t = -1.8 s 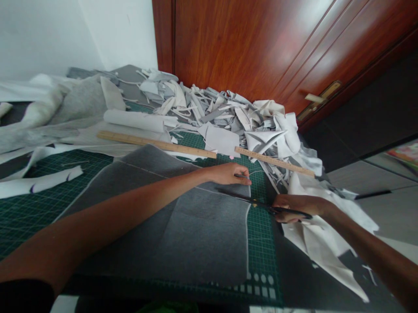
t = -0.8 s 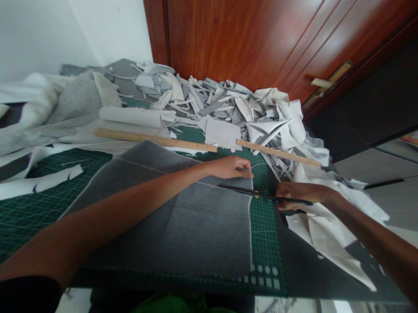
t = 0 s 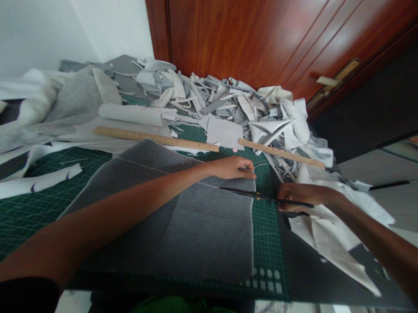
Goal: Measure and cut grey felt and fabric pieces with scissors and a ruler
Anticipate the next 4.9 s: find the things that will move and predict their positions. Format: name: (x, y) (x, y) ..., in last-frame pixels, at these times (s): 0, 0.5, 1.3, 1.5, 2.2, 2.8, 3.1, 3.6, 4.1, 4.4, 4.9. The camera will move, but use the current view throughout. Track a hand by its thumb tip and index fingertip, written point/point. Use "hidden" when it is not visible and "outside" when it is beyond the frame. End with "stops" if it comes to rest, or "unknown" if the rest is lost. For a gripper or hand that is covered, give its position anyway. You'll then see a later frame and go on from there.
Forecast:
black tailor's scissors: (263, 197) (264, 198) (255, 195) (253, 194) (250, 195) (249, 194) (249, 193) (247, 192) (246, 194) (242, 192) (238, 191)
left hand: (255, 179)/(249, 178) (256, 179)/(250, 177) (257, 175)/(251, 175) (258, 175)/(251, 175) (259, 175)/(251, 175) (259, 174)/(250, 174) (259, 173)/(251, 174) (258, 172)/(250, 173) (261, 172)/(251, 172) (262, 173)/(253, 172) (264, 175)/(256, 172)
right hand: (279, 211)/(300, 209) (280, 214)/(296, 209) (269, 212)/(284, 206) (267, 211)/(282, 205) (265, 204)/(288, 205) (263, 204)/(287, 204) (265, 206)/(288, 205) (266, 207)/(284, 203) (263, 208)/(284, 205) (259, 205)/(275, 200) (254, 208)/(265, 197)

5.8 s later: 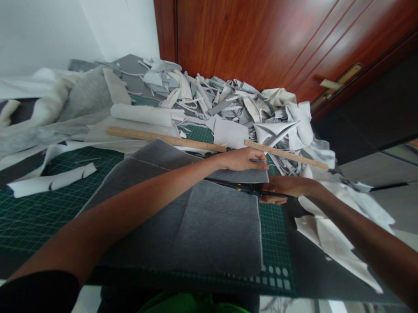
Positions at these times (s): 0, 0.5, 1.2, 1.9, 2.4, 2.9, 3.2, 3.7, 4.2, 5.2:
black tailor's scissors: (245, 190) (244, 190) (238, 189) (231, 187) (230, 186) (229, 187) (229, 185) (224, 184) (218, 182) (226, 187)
grey fabric strip with white backing: (195, 159) (194, 160) (191, 158) (192, 159) (211, 172) (212, 170) (212, 169) (212, 168) (213, 167) (199, 165)
left hand: (270, 170)/(262, 169) (271, 172)/(262, 169) (271, 170)/(267, 162) (272, 169)/(270, 165) (276, 163)/(270, 157) (278, 159)/(269, 151) (279, 155)/(269, 149) (279, 156)/(269, 149) (285, 154)/(271, 146) (272, 158)/(272, 158)
right hand: (256, 195)/(271, 198) (258, 202)/(272, 199) (256, 204)/(269, 201) (249, 200)/(265, 198) (252, 201)/(266, 199) (251, 200)/(267, 199) (248, 201)/(265, 198) (240, 201)/(256, 198) (235, 197)/(251, 197) (237, 198)/(247, 198)

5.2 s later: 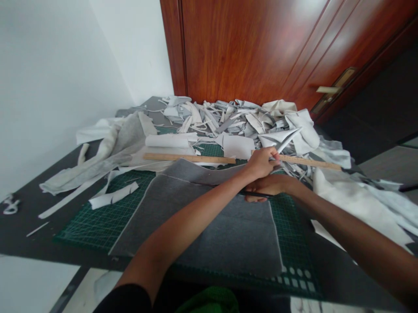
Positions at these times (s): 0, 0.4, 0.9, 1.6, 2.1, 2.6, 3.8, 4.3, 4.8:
left hand: (278, 163)/(278, 163) (280, 160)/(279, 159) (275, 154)/(274, 154) (278, 158)/(276, 157) (272, 152)/(271, 152) (278, 152)/(278, 154) (283, 152)/(283, 153) stops
right hand: (251, 202)/(259, 200) (250, 200)/(259, 199) (245, 201)/(255, 198) (245, 202)/(257, 200) (257, 207)/(269, 206) (246, 204)/(253, 202) (235, 199)/(242, 199) stops

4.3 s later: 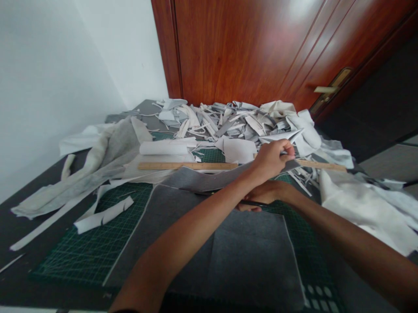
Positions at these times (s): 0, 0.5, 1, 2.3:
left hand: (291, 157)/(291, 158) (289, 156)/(291, 159) (289, 157)/(291, 158) (289, 148)/(289, 151)
right hand: (243, 210)/(251, 211) (243, 208)/(250, 212) (244, 207)/(249, 213) (252, 215)/(260, 212)

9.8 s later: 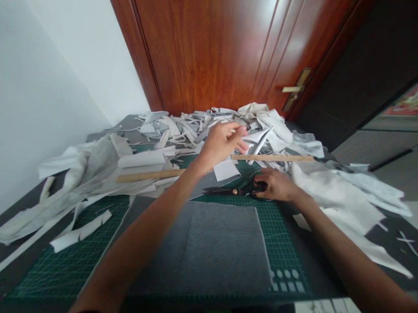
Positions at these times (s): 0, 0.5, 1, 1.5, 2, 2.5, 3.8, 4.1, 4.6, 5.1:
black tailor's scissors: (236, 191) (250, 188) stops
grey fabric strip with white backing: (209, 180) (202, 185) stops
left hand: (246, 130)/(247, 138) (189, 188)/(188, 194) (184, 180)/(184, 183) (189, 185)/(186, 184) (187, 185)/(190, 182) stops
right hand: (254, 192)/(258, 188) (269, 185)/(267, 180) (267, 182)/(261, 175) stops

